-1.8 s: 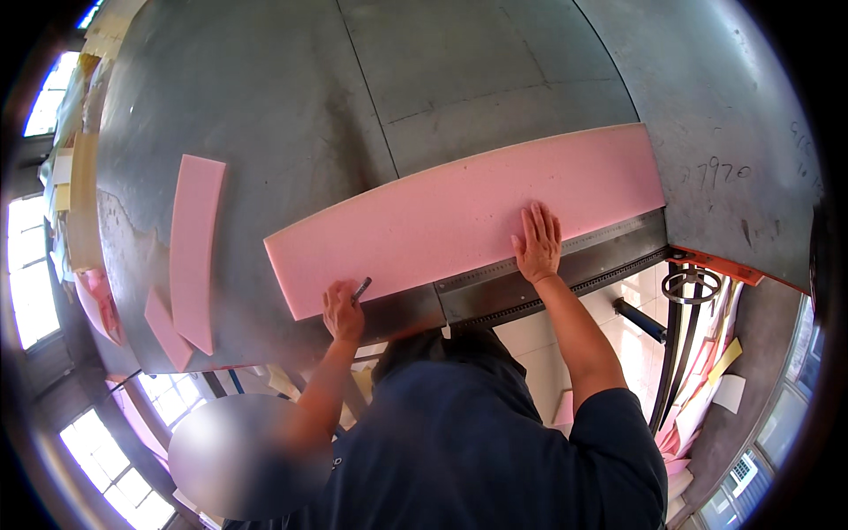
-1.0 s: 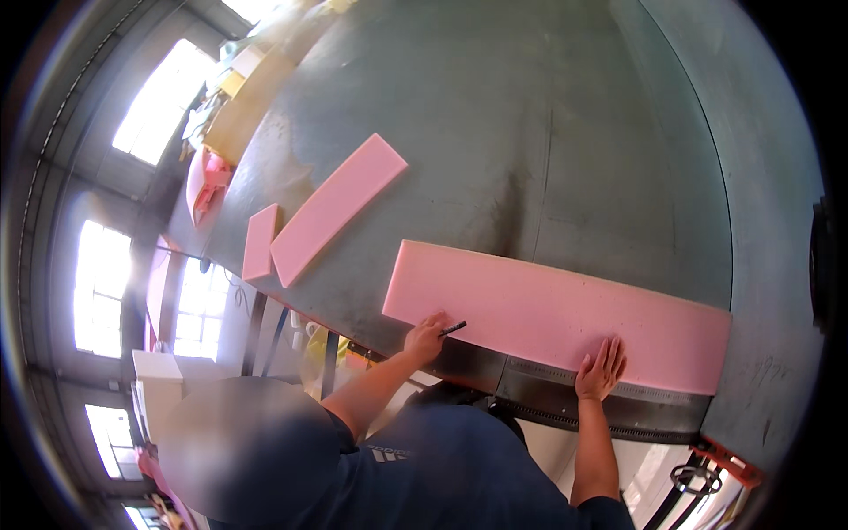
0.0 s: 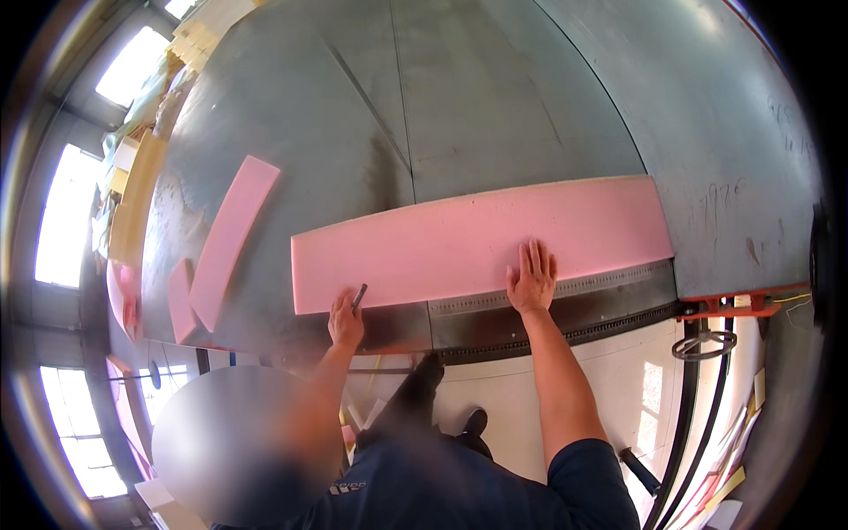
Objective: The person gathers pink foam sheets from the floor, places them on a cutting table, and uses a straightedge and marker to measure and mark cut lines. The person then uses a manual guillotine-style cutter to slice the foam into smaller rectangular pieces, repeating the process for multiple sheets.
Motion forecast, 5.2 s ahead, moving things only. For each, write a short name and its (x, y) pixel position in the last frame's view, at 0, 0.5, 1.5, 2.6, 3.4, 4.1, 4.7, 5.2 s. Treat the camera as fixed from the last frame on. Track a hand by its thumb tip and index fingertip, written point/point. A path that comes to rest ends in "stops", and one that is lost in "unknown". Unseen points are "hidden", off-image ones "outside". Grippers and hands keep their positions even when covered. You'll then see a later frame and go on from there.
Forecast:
long pink foam sheet: (484, 244) (488, 251) (478, 252) (432, 246) (164, 263) (211, 298) (222, 285) (215, 279)
short pink foam offcut: hidden hidden hidden hidden (151, 363) (176, 344) (175, 351) (175, 351)
rectangular pink foam panel: (232, 241) (232, 241) (232, 241) (232, 241) (232, 241) (232, 241) (262, 334) (298, 357)
black marker: (359, 295) (354, 329) hidden (342, 299) (158, 408) (192, 366) (239, 376) (257, 368)
sliding metal cutting table: (411, 139) (412, 150) (410, 132) (232, 163) stops
left hand: (357, 306)/(354, 295) (358, 335)/(354, 327) (382, 363)/(378, 359) (363, 289)/(363, 302) (154, 392)/(155, 385) (195, 353)/(198, 363) (249, 373)/(250, 376) (270, 371)/(267, 374)
right hand: (514, 267)/(526, 245) (513, 264)/(526, 243) (517, 264)/(531, 243) (522, 279)/(526, 239) (211, 250)/(195, 243) (244, 286)/(256, 286) (259, 261)/(273, 253) (248, 256)/(255, 238)

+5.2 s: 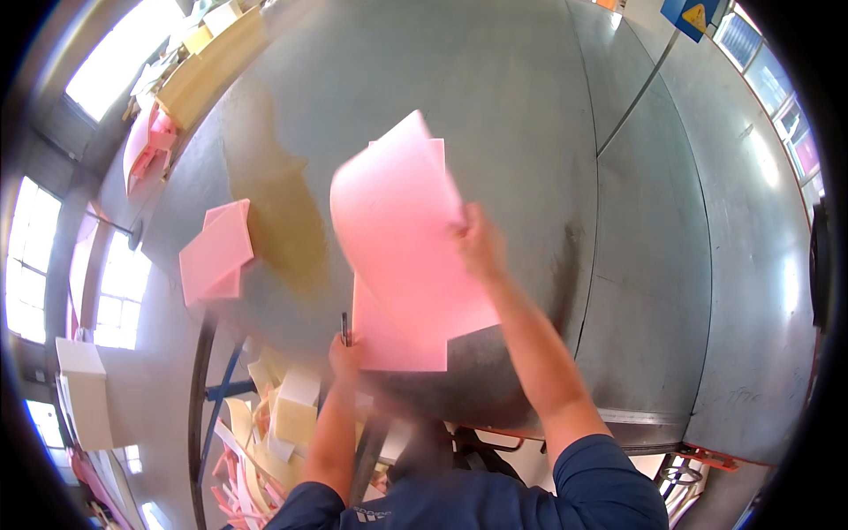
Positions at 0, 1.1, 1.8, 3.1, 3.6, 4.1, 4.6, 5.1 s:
long pink foam sheet: (408, 232) (497, 252) (494, 258) stops
rectangular pink foam panel: (395, 334) (405, 256) (403, 280) (411, 260) stops
black marker: (344, 327) (353, 331) (358, 348) outside (345, 523) (319, 411) (327, 313) (327, 317)
blue tape measure: hidden hidden hidden hidden (360, 527) (487, 409) (592, 330) (585, 329)
left hand: (362, 337)/(352, 338) (363, 340)/(352, 328) (368, 361)/(351, 354) outside (357, 526)/(359, 528) (343, 416)/(341, 423) (344, 318)/(344, 325) (345, 323)/(341, 328)
right hand: (460, 232)/(472, 219) (533, 277)/(541, 258) (535, 281)/(545, 273) (386, 501)/(379, 496) outside/(347, 516) (488, 414)/(486, 403) (585, 332)/(587, 330) (581, 331)/(579, 330)

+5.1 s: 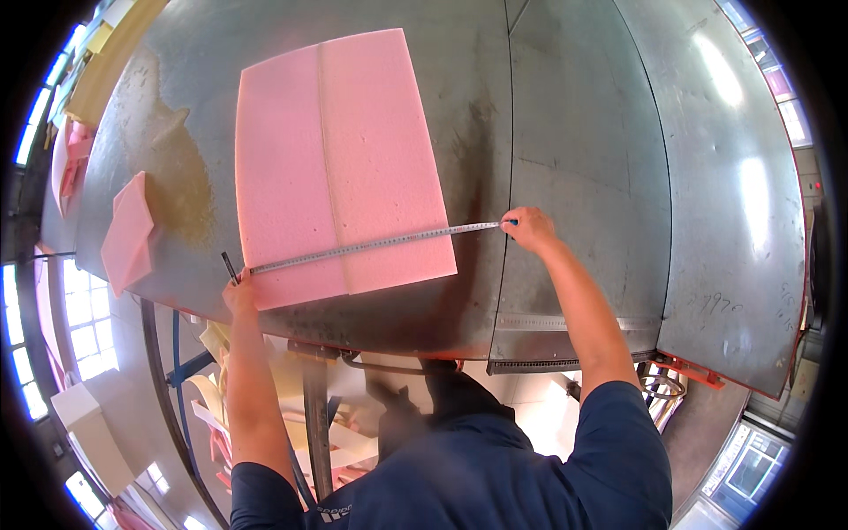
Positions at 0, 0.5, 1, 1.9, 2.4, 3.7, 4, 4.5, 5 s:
black marker: (229, 268) (241, 260) (321, 383) (462, 515) (488, 509) outside outside outside outside
blue tape measure: (511, 223) (517, 221) (452, 336) (358, 471) outside outside outside outside outside
left hand: (247, 269)/(247, 276) (255, 263)/(256, 274) (277, 339)/(286, 343) (466, 512)/(466, 502) (486, 510)/(491, 501) outside outside outside outside
right hand: (507, 225)/(506, 224) (512, 223)/(512, 224) (482, 197)/(483, 194) (362, 478)/(364, 476) outside outside outside outside outside

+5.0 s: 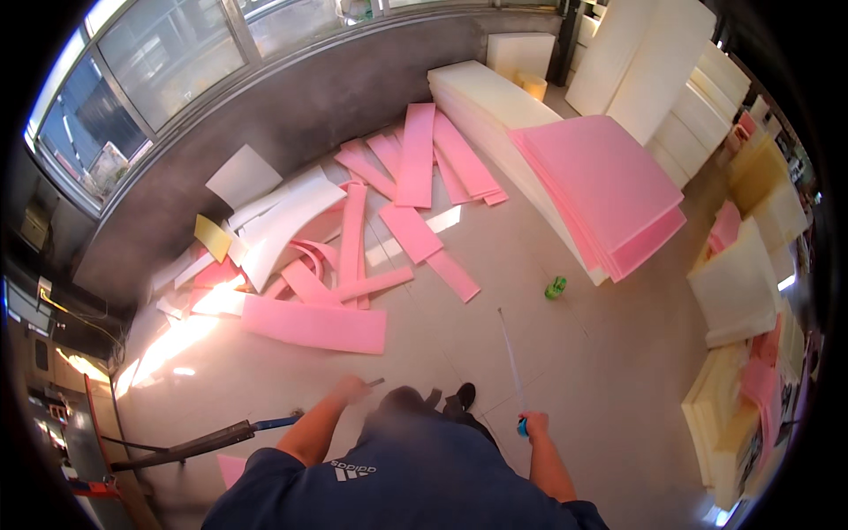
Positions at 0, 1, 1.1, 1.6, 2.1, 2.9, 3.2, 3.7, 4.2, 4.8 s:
black marker: (374, 383) (383, 197) (397, 179) (387, 142) (386, 201) (397, 205) (399, 204) (397, 203) (395, 202) (359, 196)
blue tape measure: (523, 427) (478, 201) (453, 180) (415, 146) (400, 202) (406, 204) (408, 202) (434, 202) (406, 206) (371, 207)
wide pink foam strip: (416, 155) (416, 155) (416, 155) (416, 155) (416, 155) (436, 149) (392, 125) stops
wide pink foam strip: (464, 156) (464, 156) (464, 156) (464, 156) (464, 156) (464, 156) (464, 156) (464, 156) (465, 179) (409, 165)
left hand: (372, 388)/(364, 385) (392, 201)/(393, 208) (405, 179)/(406, 186) (398, 141)/(401, 144) (395, 199)/(397, 201) (402, 202)/(404, 204) (405, 201)/(405, 203) (397, 198)/(398, 198) (403, 203)/(403, 205) (366, 201)/(368, 203)
right hand: (522, 415)/(521, 417) (469, 192)/(468, 198) (443, 172)/(441, 179) (403, 140)/(403, 147) (424, 215)/(425, 222) (488, 178)/(498, 173) (405, 200)/(407, 203) (429, 203)/(429, 207) (484, 210)/(487, 216) (423, 187)/(420, 184)

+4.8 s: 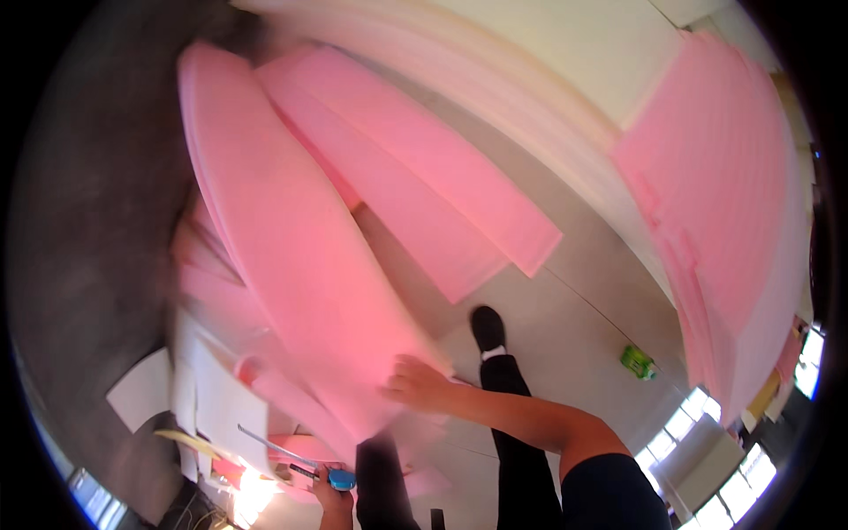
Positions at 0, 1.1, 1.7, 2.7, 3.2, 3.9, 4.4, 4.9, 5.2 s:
black marker: (303, 472) (305, 479) (299, 520) outside outside outside hidden hidden hidden
blue tape measure: (341, 480) (342, 489) outside outside outside outside outside outside outside
wide pink foam strip: (298, 245) (304, 374) stops
long pink foam strip: (444, 159) (429, 160) (436, 163) outside outside outside outside outside outside
left hand: (318, 465)/(325, 467) (321, 473)/(326, 475) (318, 516)/(326, 521) outside outside outside outside outside outside
right hand: (399, 397)/(385, 391) (500, 268)/(521, 263) (484, 299)/(488, 277) unknown

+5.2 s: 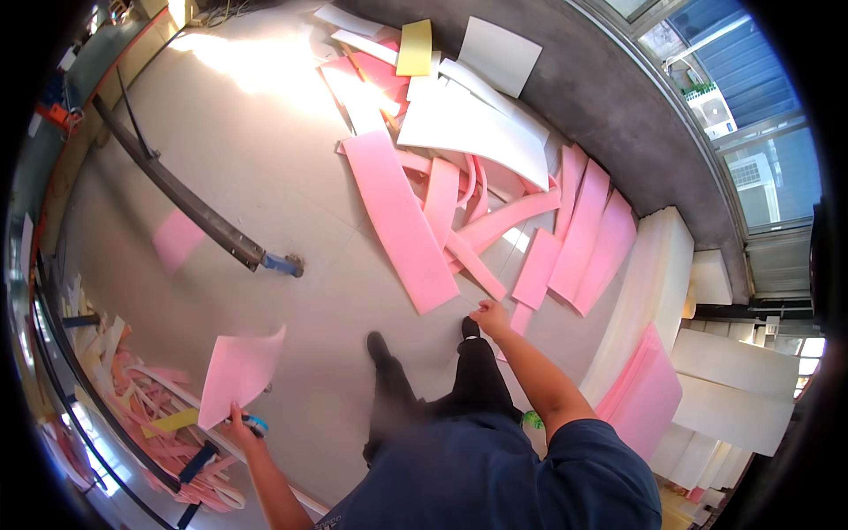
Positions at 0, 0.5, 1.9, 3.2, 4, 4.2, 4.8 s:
black marker: hidden hidden hidden (202, 460) (88, 438) (68, 411) (34, 346)
blue tape measure: (254, 425) hidden hidden (231, 461) (88, 422) (65, 384) (38, 325)
long pink foam strip: (238, 375) (268, 385) (294, 361) (96, 376) (32, 302) (26, 284) hidden
narrow pink foam strip: (506, 219) (523, 211) (603, 169) hidden hidden hidden hidden
left hand: (231, 402)/(230, 404) (255, 424)/(253, 425) (271, 420)/(267, 422) (203, 454)/(206, 440) (80, 424)/(80, 420) (59, 388)/(59, 386) (33, 328)/(34, 327)
right hand: (471, 315)/(480, 305) (471, 227)/(484, 223) (594, 213)/(596, 209) (112, 391)/(106, 386) (28, 264)/(28, 252) (26, 229)/(27, 217) unknown

